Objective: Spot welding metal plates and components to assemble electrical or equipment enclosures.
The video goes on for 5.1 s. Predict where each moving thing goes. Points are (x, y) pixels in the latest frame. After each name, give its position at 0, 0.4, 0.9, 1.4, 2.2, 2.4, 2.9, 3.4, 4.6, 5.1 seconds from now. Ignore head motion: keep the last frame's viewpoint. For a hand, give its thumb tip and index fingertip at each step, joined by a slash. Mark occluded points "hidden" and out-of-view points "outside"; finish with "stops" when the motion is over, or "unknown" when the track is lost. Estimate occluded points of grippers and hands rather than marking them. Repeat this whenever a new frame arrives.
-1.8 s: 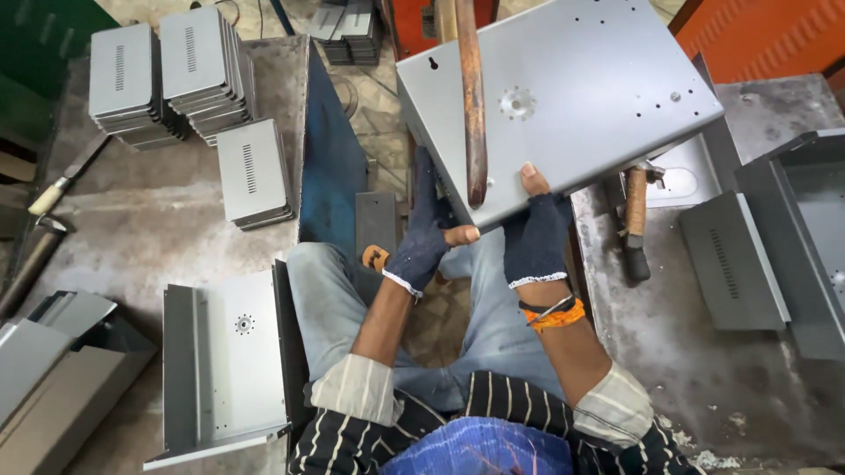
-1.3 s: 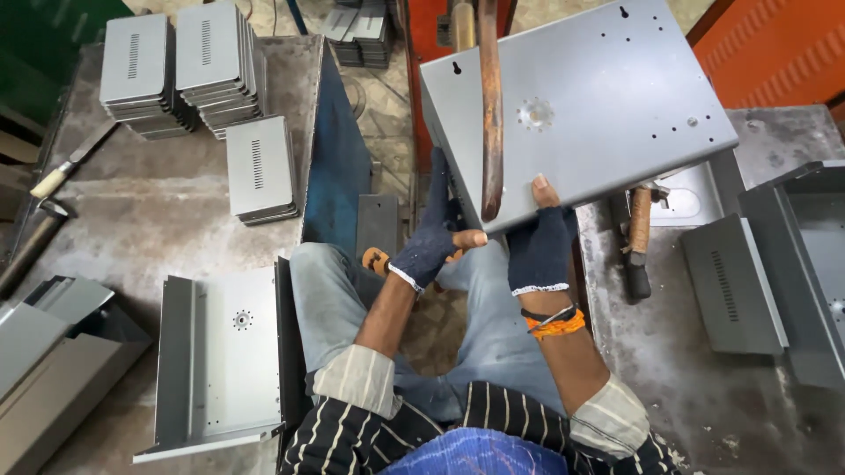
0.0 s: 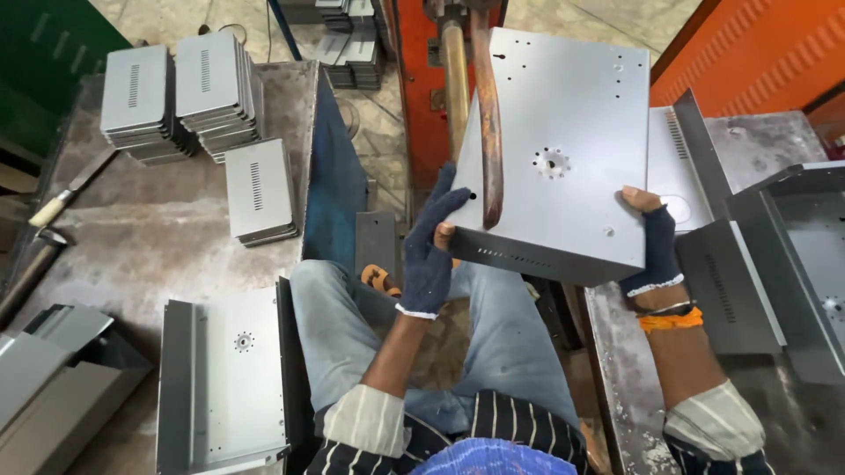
grey sheet-metal enclosure: (554, 158) (555, 147) (549, 146) (551, 138) (519, 136) (506, 142) (465, 126) (444, 118) (587, 166) (598, 177)
left hand: (450, 221)/(465, 193) (448, 215)/(467, 191) (447, 222)/(462, 200) (501, 238)/(475, 197) (441, 234)/(408, 193) (424, 234)/(401, 202) (372, 214)/(368, 209) (354, 206)/(351, 198) (472, 205)/(458, 147) (483, 241)/(465, 177)
right hand: (629, 194)/(601, 187) (632, 191)/(606, 174) (624, 188)/(598, 179) (633, 163)/(603, 156) (598, 174)/(576, 157) (578, 182)/(553, 169) (537, 177)/(515, 169) (514, 167)/(497, 152) (516, 147)/(543, 163) (525, 167)/(553, 186)

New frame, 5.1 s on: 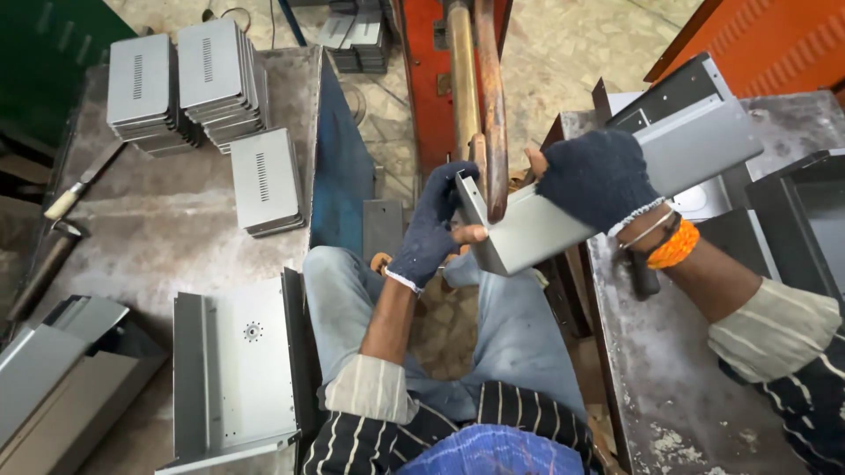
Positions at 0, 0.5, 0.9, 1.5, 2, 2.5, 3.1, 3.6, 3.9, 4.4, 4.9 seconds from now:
grey sheet-metal enclosure: (607, 169) (608, 167) (605, 170) (597, 152) (605, 214) (516, 301) (376, 182) (375, 178) (376, 180) (375, 186) (379, 171)
left hand: (488, 236)/(470, 170) (484, 231)/(467, 173) (483, 233)/(463, 176) (448, 182)/(464, 148) (395, 213)/(434, 197) (414, 238)/(405, 276) (446, 157)/(417, 165) (441, 154)/(417, 161) (440, 157)/(416, 162) (438, 167)/(421, 167) (448, 138)/(427, 142)
right hand: (532, 159)/(561, 178) (527, 155)/(557, 176) (528, 164)/(554, 179) (520, 137)/(550, 149) (519, 205)/(550, 218) (667, 247)/(601, 228) (492, 238)/(507, 170) (487, 232)/(506, 174) (489, 232)/(505, 175) (495, 235)/(505, 180) (519, 171)/(505, 150)

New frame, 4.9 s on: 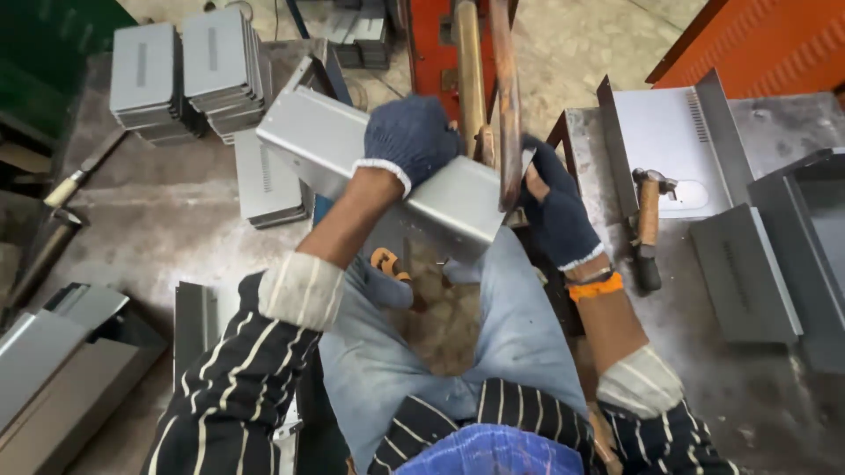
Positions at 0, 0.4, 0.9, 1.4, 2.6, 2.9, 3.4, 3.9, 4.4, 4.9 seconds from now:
grey sheet-metal enclosure: (385, 161) (397, 151) (398, 178) (580, 361) hidden hidden hidden hidden hidden hidden
grey sheet-metal enclosure body: (205, 336) (205, 336) (205, 336) (205, 336) (205, 336) (229, 366) (184, 342) (544, 216) (584, 208) (494, 160)
left hand: (455, 130)/(434, 133) (462, 125)/(445, 126) (458, 147)/(440, 151) (644, 356)/(584, 365) (387, 269)/(386, 250) (298, 319)/(289, 322) (279, 275)/(263, 254) (499, 259)/(487, 234) (532, 274)/(528, 259) (319, 193)/(309, 200)
right hand: (525, 164)/(512, 143) (532, 163)/(523, 143) (530, 182)/(522, 167) (700, 233)/(690, 277) (408, 297)/(406, 288) (369, 311)/(367, 301) (329, 302)/(288, 220) (561, 259)/(569, 252) (555, 264)/(548, 244) (523, 242)/(517, 226)

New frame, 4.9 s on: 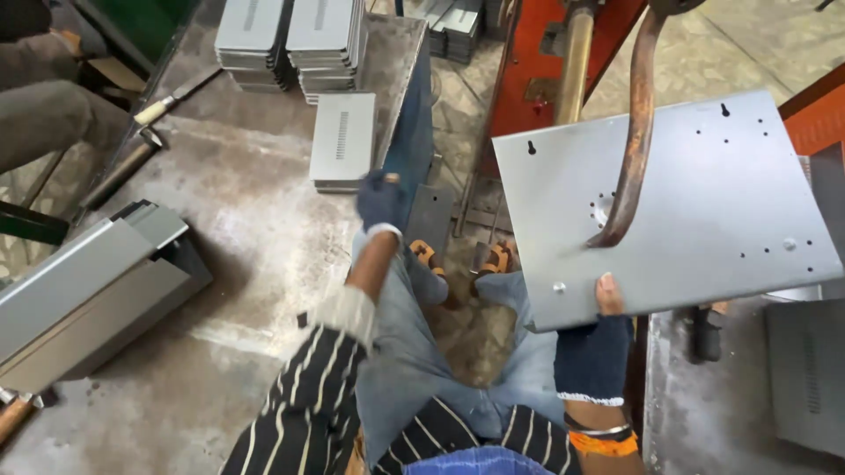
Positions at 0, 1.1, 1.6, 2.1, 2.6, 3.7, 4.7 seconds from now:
grey sheet-metal enclosure body: (660, 211) (643, 220) (659, 248) (669, 246) (666, 253) (707, 264) (795, 193)
grey vented side panel: (343, 137) (329, 159) (306, 113) (355, 234) (489, 257) (505, 262) (566, 175)
left hand: (392, 177)/(380, 181) (268, 179)/(322, 159) (308, 155)/(296, 152) (327, 166)/(343, 156) (461, 175)/(493, 182) (549, 370)/(503, 259) (594, 280)/(553, 183)
right hand: (610, 286)/(603, 267) (609, 288)/(602, 270) (609, 295)/(602, 279) (606, 295)/(603, 275) (609, 297)/(600, 278) (620, 299)/(612, 280) (671, 237)/(661, 212)

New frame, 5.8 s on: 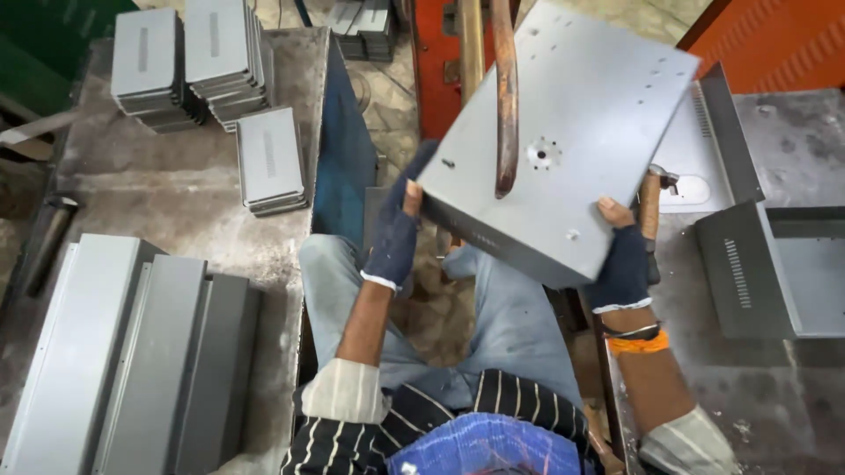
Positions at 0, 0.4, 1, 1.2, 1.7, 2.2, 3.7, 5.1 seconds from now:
grey sheet-metal enclosure body: (554, 145) (561, 139) (575, 119) (571, 120) (580, 115) (571, 114) (546, 109) (531, 109)
grey vented side panel: (495, 245) (536, 242) (547, 227) (543, 224) (552, 227) (545, 223) (529, 219) (502, 213)
left hand: (413, 182)/(427, 147) (452, 195)/(468, 159) (457, 185)/(478, 155) (454, 186)/(474, 160) (455, 181)/(475, 159) (454, 185)/(472, 163) (457, 203)/(426, 165) (444, 197)/(418, 160)
right hand: (604, 203)/(596, 185) (640, 177)/(620, 163) (651, 166)/(631, 153) (651, 165)/(632, 161) (651, 167)/(624, 154) (646, 160)/(619, 154) (620, 147)/(589, 136) (577, 154)/(553, 156)

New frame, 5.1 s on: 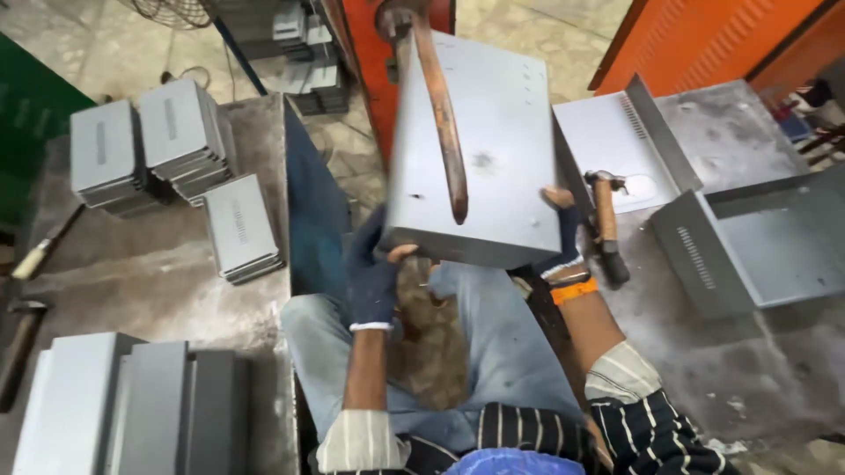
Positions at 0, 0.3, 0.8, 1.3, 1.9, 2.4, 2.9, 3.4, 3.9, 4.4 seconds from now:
grey sheet-metal enclosure body: (475, 152) (484, 186) (474, 233) (469, 252) (471, 258) (469, 253) (477, 224) (515, 247) (552, 200) (561, 191)
grey vented side panel: (469, 249) (442, 259) (445, 307) (445, 314) (448, 320) (445, 318) (433, 292) (417, 255) (443, 247) (449, 248)
wooden-handled ball-peen hammer: (605, 208) (605, 208) (610, 204) (629, 244) (553, 342) (559, 315) (607, 206) hidden hidden hidden
left hand: (411, 245)/(381, 215) (397, 238)/(401, 219) (426, 271)/(409, 267) (428, 269)/(404, 268) (426, 271)/(406, 272) (422, 272)/(406, 273) (402, 256)/(385, 246) (411, 236)/(404, 195) (457, 253)/(436, 193) (454, 252)/(429, 193)
right hand: (526, 185)/(505, 188) (527, 220)/(505, 216) (597, 218)/(627, 203) (616, 266)/(615, 259) (532, 321)/(548, 301) (542, 315)/(562, 277) (597, 229)/(608, 210) (478, 204)/(493, 210) (499, 173)/(528, 188) (497, 173)/(525, 183)

